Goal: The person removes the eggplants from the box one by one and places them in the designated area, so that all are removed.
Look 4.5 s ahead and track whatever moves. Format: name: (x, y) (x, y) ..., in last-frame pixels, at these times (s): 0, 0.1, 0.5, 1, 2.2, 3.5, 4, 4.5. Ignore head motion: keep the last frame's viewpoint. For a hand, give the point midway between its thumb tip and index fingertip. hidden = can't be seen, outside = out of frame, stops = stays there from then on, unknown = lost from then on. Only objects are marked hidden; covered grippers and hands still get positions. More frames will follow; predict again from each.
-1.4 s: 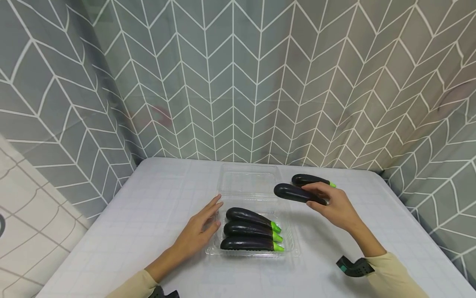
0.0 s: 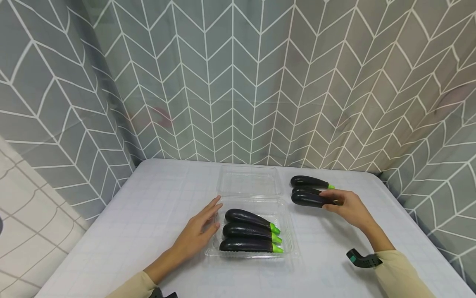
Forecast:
right hand: (322, 202) (323, 202) (322, 204) (323, 204) (324, 201) (288, 193) (272, 202) (257, 211)

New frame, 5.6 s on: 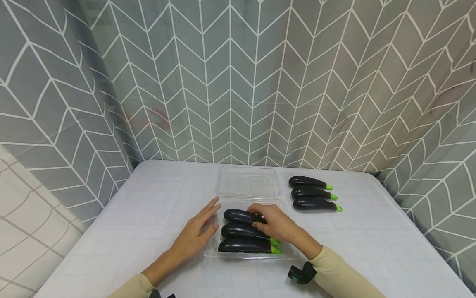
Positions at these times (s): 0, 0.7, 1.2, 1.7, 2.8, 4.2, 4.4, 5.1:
dark purple eggplant: (248, 218) (249, 211) (249, 209) (256, 207) (281, 207) (306, 206) (310, 206) (317, 208)
right hand: (248, 221) (250, 211) (251, 208) (259, 207) (284, 208) (311, 207) (315, 207) (322, 208)

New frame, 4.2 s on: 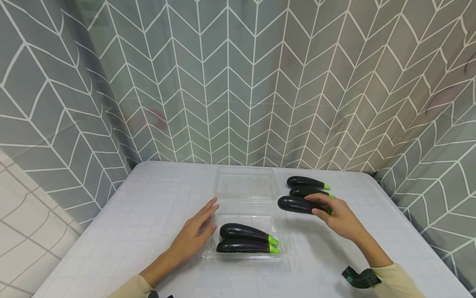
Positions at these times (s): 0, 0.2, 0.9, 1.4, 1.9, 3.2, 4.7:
dark purple eggplant: (304, 206) (308, 206) (315, 208) (316, 210) stops
right hand: (309, 207) (313, 207) (320, 208) (321, 210) (320, 215) (323, 211) (271, 211)

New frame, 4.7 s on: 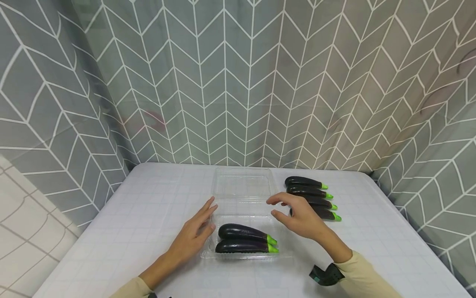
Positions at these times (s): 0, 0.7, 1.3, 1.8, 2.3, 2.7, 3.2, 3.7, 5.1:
dark purple eggplant: (245, 233) (245, 233) (245, 233) (245, 234) (244, 231) (245, 229) (246, 222) (250, 215) (285, 210)
right hand: (269, 211) (250, 228) (248, 236) (247, 238) (247, 234) (247, 232) (248, 226) (253, 219) (291, 214)

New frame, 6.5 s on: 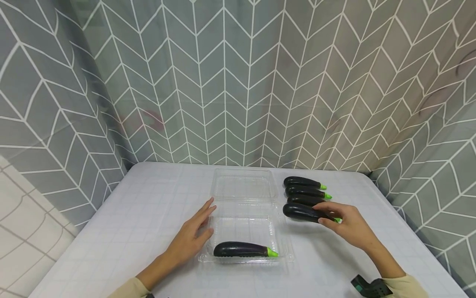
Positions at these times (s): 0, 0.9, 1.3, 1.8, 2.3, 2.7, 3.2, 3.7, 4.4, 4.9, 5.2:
dark purple eggplant: (310, 214) (316, 220) (316, 223) (316, 225) stops
right hand: (317, 217) (323, 222) (322, 225) (321, 227) (322, 227) (320, 224) (306, 213) (283, 214) (254, 232) (246, 245) (246, 249)

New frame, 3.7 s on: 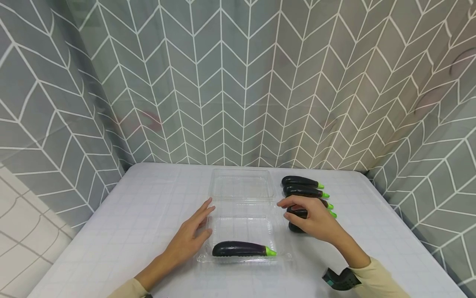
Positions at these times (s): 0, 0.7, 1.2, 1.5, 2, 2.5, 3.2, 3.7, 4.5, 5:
dark purple eggplant: (242, 249) (242, 249) (242, 249) (242, 249) (241, 250) (242, 248) (242, 243) (241, 240) (250, 225) (258, 221)
right hand: (281, 213) (252, 231) (245, 245) (244, 249) (243, 250) (243, 249) (244, 244) (244, 243) (254, 227) (264, 224)

